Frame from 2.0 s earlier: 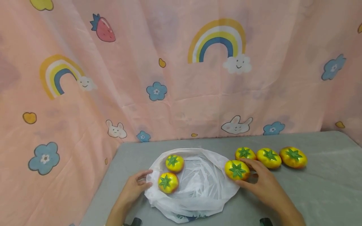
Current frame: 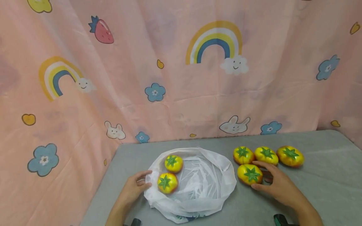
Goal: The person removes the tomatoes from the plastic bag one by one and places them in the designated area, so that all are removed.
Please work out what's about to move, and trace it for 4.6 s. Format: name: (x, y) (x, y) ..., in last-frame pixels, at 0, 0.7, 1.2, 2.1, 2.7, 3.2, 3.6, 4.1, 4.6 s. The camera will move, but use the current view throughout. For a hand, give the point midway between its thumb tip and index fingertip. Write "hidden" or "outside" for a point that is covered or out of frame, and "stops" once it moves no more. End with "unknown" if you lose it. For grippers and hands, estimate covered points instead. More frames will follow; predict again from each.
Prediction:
yellow tomato with green stem: (167, 183) (167, 183) (167, 183) (167, 183) (167, 183) (167, 183) (167, 184) (178, 180) (186, 178)
right hand: (255, 172) (257, 169) (240, 163) (191, 159) (176, 176) (172, 181) (172, 183) (182, 180) (191, 177)

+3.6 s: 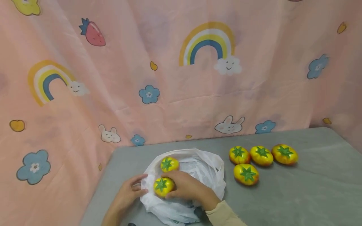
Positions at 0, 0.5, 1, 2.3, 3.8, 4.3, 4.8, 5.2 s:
yellow tomato with green stem: (164, 186) (175, 182) (182, 180) (195, 169) (214, 167) (217, 170) (224, 171) (235, 172)
right hand: (169, 186) (179, 182) (187, 179) (199, 168) (217, 166) (220, 168) (227, 169) (238, 169)

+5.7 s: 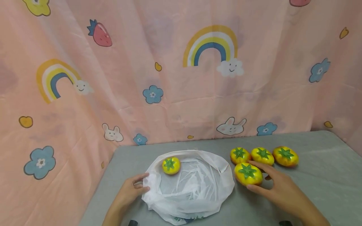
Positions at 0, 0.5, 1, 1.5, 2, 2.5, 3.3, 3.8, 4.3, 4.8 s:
yellow tomato with green stem: (248, 174) (261, 169) (269, 168) (273, 171) (272, 174) stops
right hand: (254, 172) (265, 167) (274, 166) (277, 168) (276, 172) (275, 173) (275, 173) (261, 160) (235, 157) (212, 158)

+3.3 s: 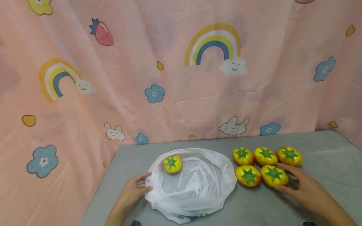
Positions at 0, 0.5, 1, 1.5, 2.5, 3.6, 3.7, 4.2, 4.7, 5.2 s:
yellow tomato with green stem: (173, 164) (173, 164) (173, 164) (173, 164) (173, 164) (172, 167) (171, 168) (170, 175) stops
right hand: (279, 173) (264, 160) (238, 157) (214, 158) (187, 160) (179, 166) (178, 167) (176, 171) stops

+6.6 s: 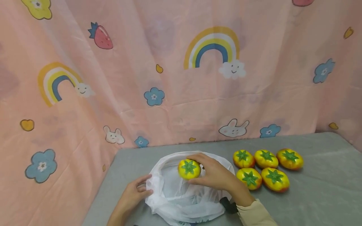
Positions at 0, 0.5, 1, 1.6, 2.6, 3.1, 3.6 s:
yellow tomato with green stem: (189, 169) (200, 168) (217, 167) (237, 171) (269, 178) (288, 172) (305, 176)
right hand: (192, 169) (202, 167) (219, 166) (237, 169) (270, 177) (291, 168) (306, 173)

